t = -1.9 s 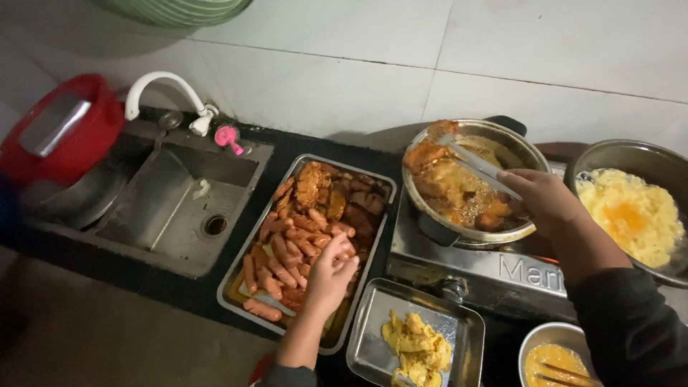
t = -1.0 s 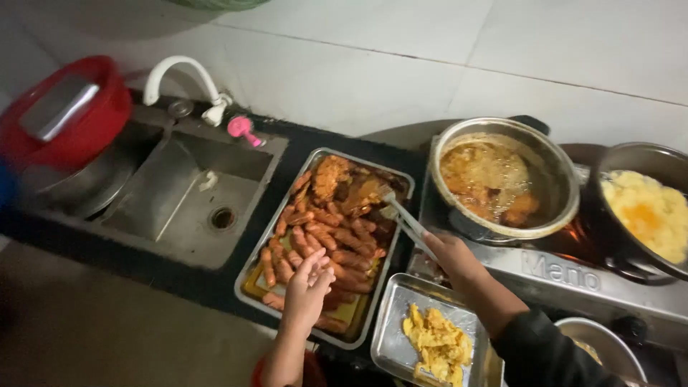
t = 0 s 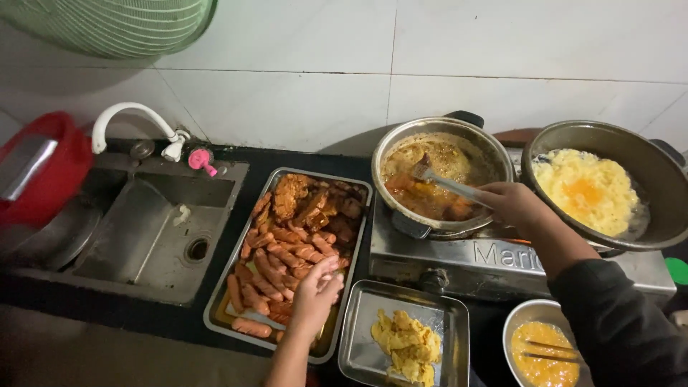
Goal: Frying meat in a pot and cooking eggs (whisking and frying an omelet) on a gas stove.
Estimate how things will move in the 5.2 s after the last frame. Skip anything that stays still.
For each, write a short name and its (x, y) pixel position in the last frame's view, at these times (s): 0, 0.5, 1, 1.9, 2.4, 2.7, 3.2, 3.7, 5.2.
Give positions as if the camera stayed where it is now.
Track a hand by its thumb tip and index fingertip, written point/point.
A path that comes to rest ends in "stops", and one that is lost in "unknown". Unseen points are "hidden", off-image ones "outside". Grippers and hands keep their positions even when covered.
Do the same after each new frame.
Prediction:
metal tongs: (457, 188) (491, 180) (363, 185) (355, 240) (461, 210) (457, 198) (470, 193) (436, 182) (488, 204)
thin browned meat piece: (417, 174) (441, 165) (326, 164) (320, 197) stops
golden oval meat piece: hidden hidden hidden hidden hidden (426, 191) (417, 192) (397, 175) (321, 222)
left hand: (339, 277)/(337, 258) (316, 279)/(315, 260) (288, 282)/(290, 265) (291, 280)/(294, 264) (367, 273)/(369, 255) (361, 275)/(361, 258) (340, 282)/(338, 264) (320, 284)/(318, 266) (339, 271)/(340, 255)
right hand: (477, 195)/(473, 197) (515, 193)/(506, 196) (382, 202)/(378, 203) (380, 252)/(375, 270) (485, 224)/(496, 225) (476, 212)/(481, 199) (496, 195)/(497, 204) (468, 193)/(462, 190) (508, 205)/(540, 224)

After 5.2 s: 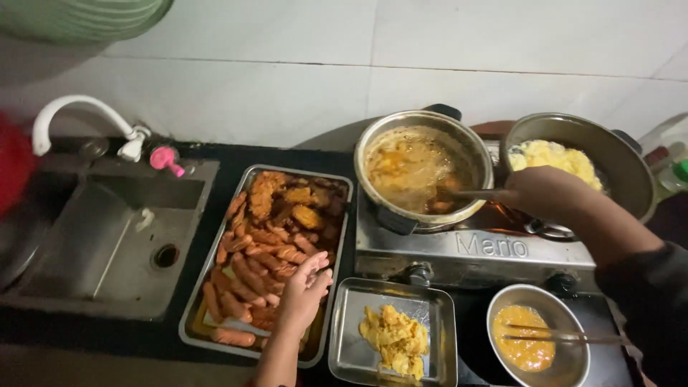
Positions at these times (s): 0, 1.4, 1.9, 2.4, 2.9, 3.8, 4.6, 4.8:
metal tongs: (473, 196) (428, 175) (419, 169) (362, 178) (321, 220) (268, 200) stops
golden fried meat chunk: (444, 199) (392, 172) (383, 164) (314, 171) (284, 222) hidden (299, 198) (299, 198)
left hand: (326, 272)/(326, 255) (307, 284)/(303, 267) (312, 263)/(309, 243) (297, 268)/(291, 250) (265, 290)/(260, 273) (233, 220)/(227, 212) (239, 222)/(229, 214) (237, 216)/(228, 214)
right hand: (492, 196)/(523, 214) (446, 175)/(446, 187) (438, 174)/(437, 178) (392, 190)/(390, 183) (335, 229)/(344, 220) (275, 204)/(297, 207) (274, 211)/(289, 215) (280, 206)/(288, 208)

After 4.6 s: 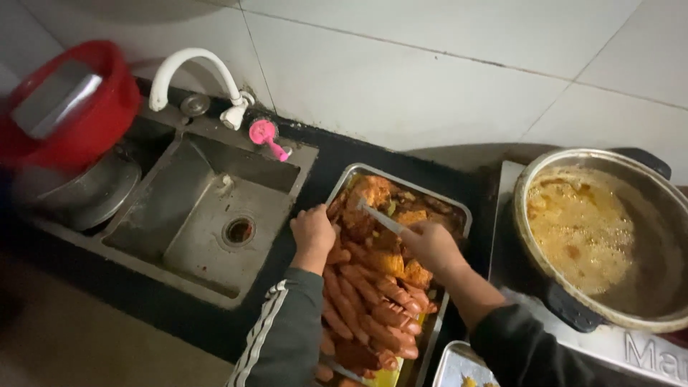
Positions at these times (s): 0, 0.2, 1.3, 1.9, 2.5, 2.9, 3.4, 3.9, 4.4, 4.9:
metal tongs: (383, 218) (383, 215) outside outside (548, 235) (411, 190) (414, 193) (397, 193) (393, 192) (395, 204)
large orange marinated meat slice: (365, 201) (365, 199) (615, 226) (631, 240) (615, 233) stops
small orange marinated meat slice: (337, 206) (334, 203) (566, 195) (559, 213) stops
left hand: (334, 225)/(323, 212) (333, 217)/(322, 212) (555, 203)/(547, 186) (546, 179)/(546, 156) (360, 220)/(340, 222) (376, 227)/(347, 217) (357, 221)/(342, 201) (352, 201)/(349, 187) (349, 206)/(351, 194) (353, 210)/(358, 202)
right hand: (392, 234)/(402, 239) (398, 228)/(402, 230) outside outside (601, 268)/(589, 257) (417, 205)/(429, 198) (433, 203)/(430, 193) (409, 199)/(418, 204) (408, 198)/(413, 200) (411, 209)/(420, 212)

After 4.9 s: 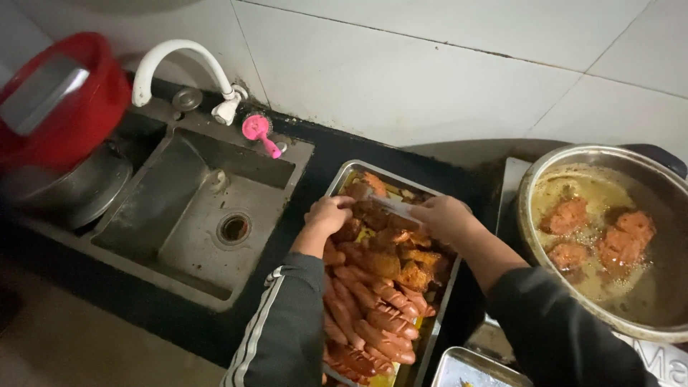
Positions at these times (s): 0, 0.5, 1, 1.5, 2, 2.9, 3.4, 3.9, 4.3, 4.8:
metal tongs: (392, 206) (395, 202) (647, 226) outside outside (439, 207) (401, 187) (384, 187) (389, 191) (507, 197)
orange marinated meat piece: (365, 190) (363, 187) (532, 164) (610, 198) (585, 192) (557, 193) (557, 193) (557, 193) (557, 193) hidden
orange marinated meat piece: hidden hidden hidden hidden hidden (387, 201) (366, 188) (358, 188) (356, 183) (430, 157)
left hand: (349, 212)/(355, 203) (348, 213)/(354, 195) (471, 189)/(485, 157) (478, 238)/(483, 209) (450, 252)/(451, 226) (333, 238)/(327, 226) (334, 230)/(326, 218) (334, 231)/(328, 221) (330, 228)/(328, 220) (382, 231)/(374, 216)
right hand: (409, 212)/(419, 215) (416, 214)/(419, 216) outside/(679, 262) outside outside (470, 218)/(478, 206) (410, 189)/(423, 190) (401, 209)/(405, 202) (401, 201)/(405, 198) (552, 236)/(541, 221)

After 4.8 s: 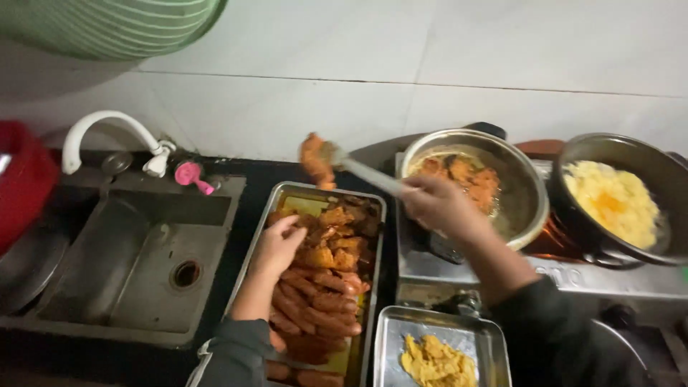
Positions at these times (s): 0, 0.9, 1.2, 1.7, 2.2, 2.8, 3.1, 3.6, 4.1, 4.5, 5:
metal tongs: (371, 175) (495, 215) (444, 194) (314, 200) (316, 201) (314, 211) (311, 218) (309, 206) (477, 186) (523, 206) (558, 192)
orange marinated meat piece: (316, 160) (455, 217) (457, 219) (457, 219) (457, 219) (457, 219) (457, 219) (457, 219) hidden hidden hidden
reddish marinated meat slice: (280, 229) (280, 229) (280, 229) (280, 229) (279, 230) (284, 230) (280, 229) (272, 213) (407, 170) (464, 192) (532, 214)
left hand: (305, 230)/(300, 220) (391, 257)/(387, 247) (307, 256)/(304, 249) (269, 251)/(264, 245) (275, 244)/(269, 239) (278, 240)/(271, 237) (279, 242)/(271, 238) (278, 229)/(267, 226) (401, 187)/(389, 175) (465, 202)/(445, 188) (431, 253)/(411, 237)
right hand: (402, 193)/(399, 186) (522, 229)/(521, 219) (473, 205)/(471, 200) (320, 197)/(337, 194) (321, 189)/(340, 195) (325, 202)/(337, 208) (322, 207)/(330, 208) (332, 201)/(336, 205) (513, 202)/(507, 196) (560, 213)/(553, 216) (582, 205)/(580, 196)

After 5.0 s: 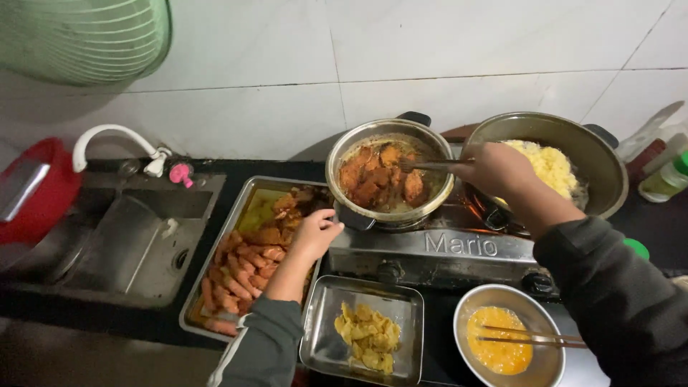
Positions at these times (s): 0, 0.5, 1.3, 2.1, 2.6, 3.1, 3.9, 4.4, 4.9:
metal tongs: (432, 164) (412, 181) (389, 165) (355, 192) (342, 193) (352, 177) (359, 203) (360, 196) (356, 193)
knife with wooden handle: hidden hidden (683, 384) (617, 354) (625, 374) (672, 350) (470, 195) (432, 179) (420, 196)
left hand: (341, 225)/(332, 213) (352, 227)/(340, 210) (389, 188)/(396, 198) (349, 217)/(330, 211) (329, 200)/(326, 200) (339, 187)/(336, 182) (343, 215)/(333, 211) (335, 206)/(331, 202) (329, 207)/(328, 210)
right hand: (447, 174)/(456, 168) (425, 192)/(434, 178) (406, 213)/(422, 187) outside outside outside (528, 253)/(518, 217) (461, 199)/(451, 182) (463, 198)/(450, 188)

